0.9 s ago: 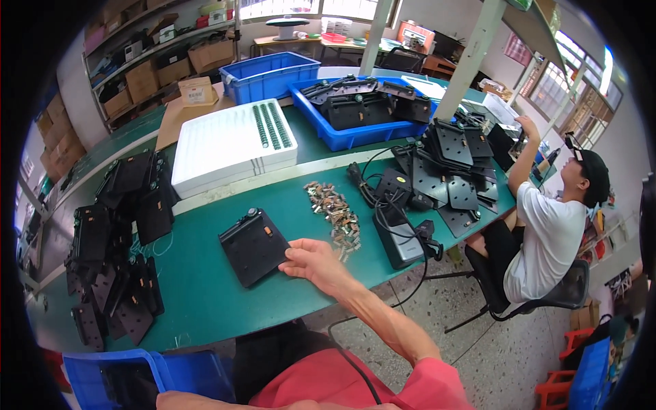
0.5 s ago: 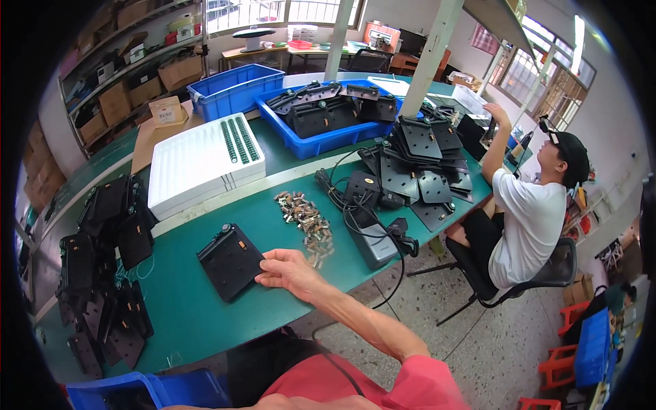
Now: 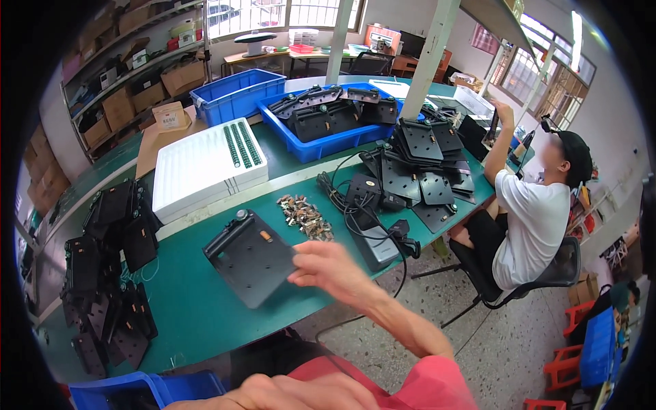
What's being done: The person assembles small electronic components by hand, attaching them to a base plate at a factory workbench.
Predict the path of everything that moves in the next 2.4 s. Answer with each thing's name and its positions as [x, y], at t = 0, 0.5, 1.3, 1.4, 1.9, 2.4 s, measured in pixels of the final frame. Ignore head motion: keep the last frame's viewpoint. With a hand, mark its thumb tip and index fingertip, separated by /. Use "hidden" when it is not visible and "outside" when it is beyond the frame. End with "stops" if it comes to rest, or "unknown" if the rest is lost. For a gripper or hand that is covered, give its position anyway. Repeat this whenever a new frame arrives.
black base plate with hinge and orange component: [252, 259] [434, 138] [439, 124] [440, 125] [439, 128] [438, 131]
left hand: outside [252, 348]/[308, 343] [233, 349]/[263, 331] [234, 350]/[264, 332] [239, 350]/[264, 331] [235, 356]/[261, 337]
right hand: [295, 256]/[289, 256] [473, 150]/[470, 149] [458, 134]/[458, 134] [458, 136]/[458, 135] [456, 142]/[455, 138] [462, 142]/[464, 134]

